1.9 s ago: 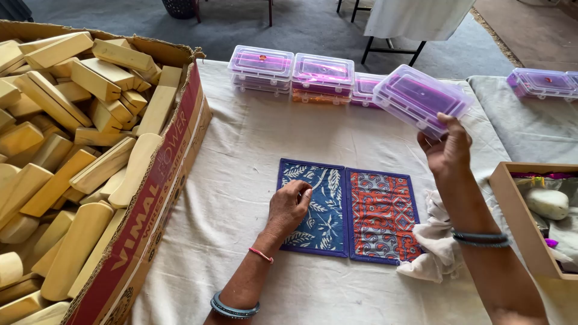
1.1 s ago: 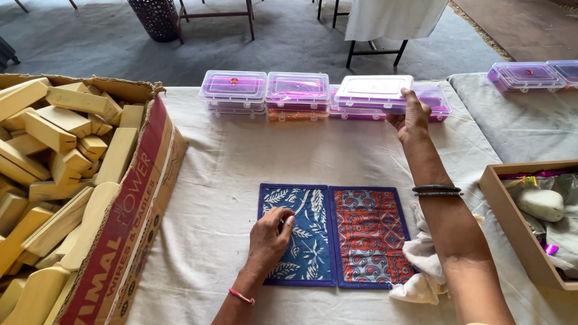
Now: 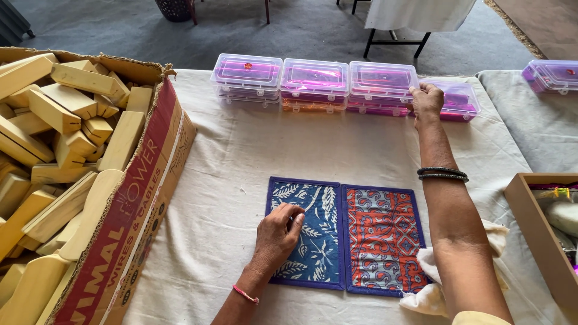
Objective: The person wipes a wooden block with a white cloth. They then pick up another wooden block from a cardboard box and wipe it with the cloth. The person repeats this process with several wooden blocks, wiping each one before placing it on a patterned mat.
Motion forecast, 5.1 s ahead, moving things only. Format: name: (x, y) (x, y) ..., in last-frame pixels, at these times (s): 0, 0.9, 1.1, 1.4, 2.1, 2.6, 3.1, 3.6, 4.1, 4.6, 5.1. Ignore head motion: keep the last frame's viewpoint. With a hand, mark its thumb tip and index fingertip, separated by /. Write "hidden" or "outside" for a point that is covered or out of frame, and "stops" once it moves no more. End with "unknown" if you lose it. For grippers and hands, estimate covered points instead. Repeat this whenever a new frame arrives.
right hand: (411, 87)/(414, 83) (395, 115)/(415, 77) (381, 103)/(392, 63) (373, 111)/(382, 85) (366, 103)/(378, 87) (365, 102)/(373, 88) (365, 101)/(374, 93) (365, 100)/(375, 92) (377, 116)/(386, 84) (403, 105)/(407, 93) (401, 106)/(409, 91)

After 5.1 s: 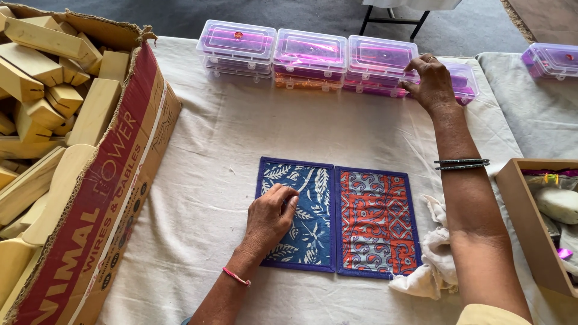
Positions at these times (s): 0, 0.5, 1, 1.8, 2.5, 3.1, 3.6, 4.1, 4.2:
right hand: (398, 85)/(407, 69) (389, 91)/(404, 64) (396, 84)/(404, 69) (396, 79)/(404, 67) (415, 82)/(419, 61) (407, 72)/(415, 59) (406, 69)/(414, 59) (413, 64)/(430, 58) (419, 70)/(435, 62)

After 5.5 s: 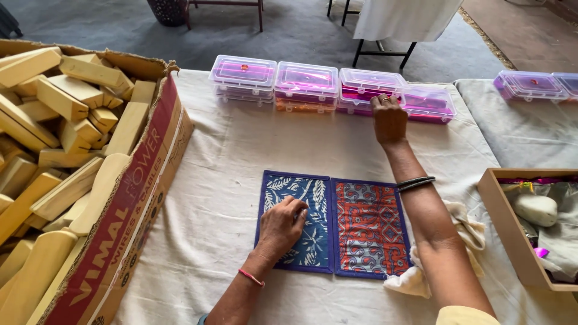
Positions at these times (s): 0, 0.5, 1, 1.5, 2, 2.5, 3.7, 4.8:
clear plastic box with magenta contents: (372, 87) (365, 187) (359, 213) (354, 205) (360, 200) (358, 199) (380, 87) (377, 87)
left hand: (307, 211)/(305, 209) (318, 211)/(302, 178) (336, 234)/(331, 204) (337, 225)/(328, 208) (335, 216)/(330, 210) (316, 210)/(310, 193) (330, 222)/(327, 215) (330, 224)/(328, 219)
right hand: (378, 105)/(376, 101) (380, 207)/(375, 192) (382, 202)/(384, 191) (373, 202)/(373, 182) (375, 203)/(373, 185) (394, 188)/(391, 184) (411, 90)/(411, 90) (407, 189)/(414, 173)

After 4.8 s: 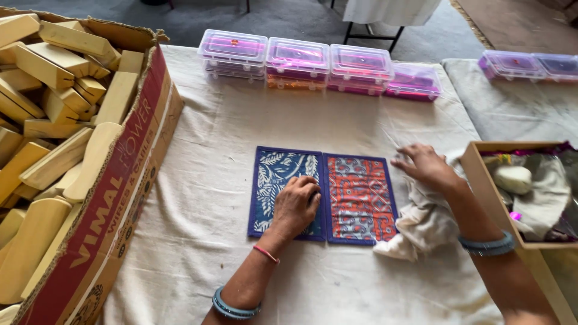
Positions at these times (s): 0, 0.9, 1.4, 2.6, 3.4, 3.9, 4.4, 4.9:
white wiping cloth: (424, 221) (405, 203) (371, 204) (370, 205) (374, 202) (402, 193) (405, 190) (357, 221)
grooved wooden block: (20, 103) (20, 103) (20, 103) (20, 103) (44, 81) (318, 158) (337, 193) (339, 192)
left hand: (320, 196)/(317, 192) (321, 203)/(319, 185) (229, 233)/(222, 197) outside (30, 62)/(4, 35) (337, 153)/(332, 103) (346, 218)/(337, 156) (346, 230)/(329, 158)
right hand: (393, 165)/(399, 150) (407, 195)/(404, 174) (371, 199)/(374, 176) (376, 203)/(376, 178) (374, 202)/(375, 176) (396, 185)/(395, 166) (390, 188)/(391, 169) (354, 229)/(345, 211)

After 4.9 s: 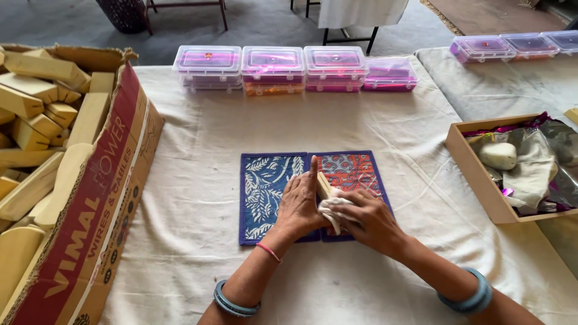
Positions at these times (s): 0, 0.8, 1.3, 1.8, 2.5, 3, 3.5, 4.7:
white wiping cloth: (335, 209) (334, 205) (336, 164) (315, 182) (327, 190) (319, 186) (300, 207) (300, 214)
grooved wooden block: (323, 188) (323, 185) (319, 181) (302, 175) (309, 174) (304, 188) (297, 178) (295, 178)
left hand: (334, 224)/(307, 155) (332, 222)/(312, 155) (329, 199)/(292, 147) (318, 191)/(281, 142) (332, 199)/(299, 145) (286, 164)/(297, 150) (266, 161)/(294, 151) (284, 161)/(295, 148)
right hand: (340, 220)/(328, 204) (340, 211)/(330, 199) (346, 156)/(342, 151) (323, 184)/(320, 178) (319, 182)/(319, 172) (315, 195)/(315, 176) (303, 221)/(291, 204) (303, 221)/(298, 200)

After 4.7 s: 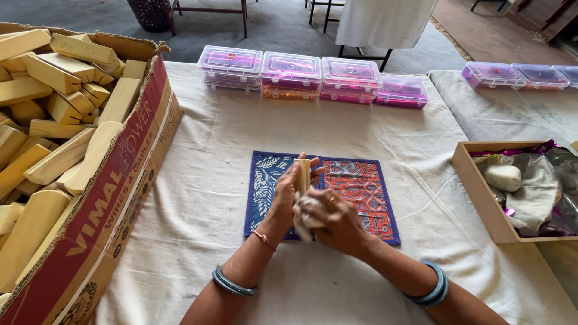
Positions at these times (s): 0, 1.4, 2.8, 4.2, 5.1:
white wiping cloth: (306, 215) (331, 180) (321, 192) (309, 222) (339, 194)
grooved wooden block: (303, 181) (317, 197) (313, 180) (307, 187) (317, 208)
left hand: (295, 163)/(307, 152) (312, 168)/(332, 179) (297, 164)/(317, 170) (296, 164)/(311, 165) (324, 178)/(324, 168)
right hand: (309, 222)/(306, 201) (336, 185)/(340, 169) (323, 192)/(327, 180) (311, 234)/(307, 213) (337, 183)/(332, 179)

